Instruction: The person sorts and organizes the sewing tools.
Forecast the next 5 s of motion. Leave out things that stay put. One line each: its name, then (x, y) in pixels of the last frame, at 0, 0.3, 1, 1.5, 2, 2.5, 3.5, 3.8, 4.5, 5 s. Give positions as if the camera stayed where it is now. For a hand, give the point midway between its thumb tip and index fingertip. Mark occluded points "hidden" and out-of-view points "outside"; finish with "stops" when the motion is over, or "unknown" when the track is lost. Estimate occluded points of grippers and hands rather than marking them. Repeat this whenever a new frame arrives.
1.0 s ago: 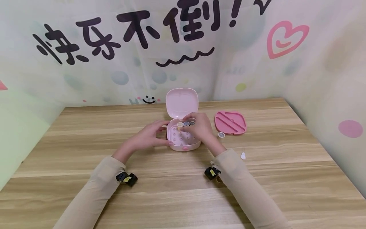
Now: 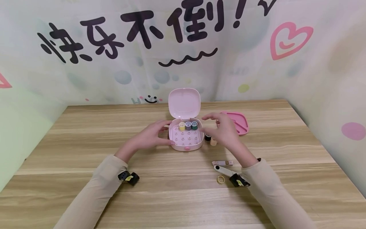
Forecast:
right hand: (202, 125) (207, 125) (220, 128) (222, 132) (222, 137) (224, 137) (222, 138) (223, 137) (225, 134) (224, 131)

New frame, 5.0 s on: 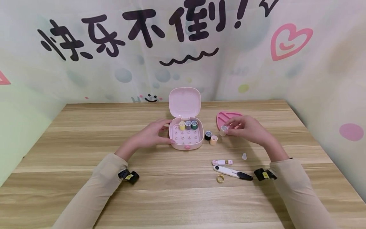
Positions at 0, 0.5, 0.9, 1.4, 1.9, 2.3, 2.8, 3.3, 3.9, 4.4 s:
taupe thread spool: (224, 130) (221, 126) (215, 123) (207, 121) (199, 121) (193, 121) (187, 123) (180, 123) (175, 124) (176, 124)
right hand: (224, 130) (221, 127) (215, 124) (207, 122) (199, 122) (193, 122) (187, 123) (181, 123) (176, 124) (176, 124)

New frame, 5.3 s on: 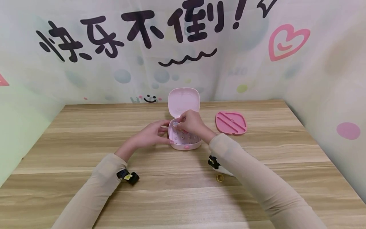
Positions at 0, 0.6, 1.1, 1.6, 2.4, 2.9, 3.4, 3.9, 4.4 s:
right hand: (176, 126) (176, 125) (179, 124) (182, 125) (195, 127) (203, 131) (209, 133) (212, 135) (213, 136)

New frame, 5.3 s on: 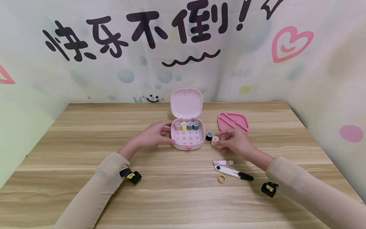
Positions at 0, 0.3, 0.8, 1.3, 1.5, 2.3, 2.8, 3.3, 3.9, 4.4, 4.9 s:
peach thread spool: (215, 140) (215, 140) (217, 139) (219, 135) (218, 133) (208, 127) (203, 125) (199, 125) (196, 128) stops
right hand: (214, 140) (213, 141) (215, 139) (218, 135) (216, 133) (207, 126) (203, 124) (198, 125) (196, 128) stops

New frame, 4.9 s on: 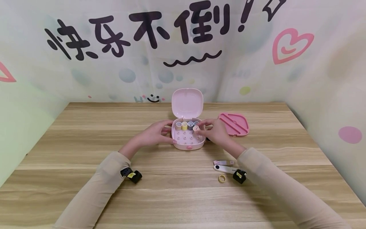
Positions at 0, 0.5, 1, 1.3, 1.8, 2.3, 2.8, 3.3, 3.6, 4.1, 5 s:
right hand: (196, 129) (195, 128) (193, 128) (194, 128) (197, 129) (201, 128) (205, 129) (209, 132) (210, 133) stops

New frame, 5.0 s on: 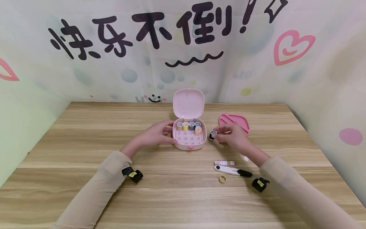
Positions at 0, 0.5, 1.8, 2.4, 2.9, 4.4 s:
black thread spool: (213, 134) (213, 131) (202, 126) (196, 126) (193, 127) (192, 130)
right hand: (213, 134) (214, 132) (202, 125) (197, 125) (194, 125) (191, 128)

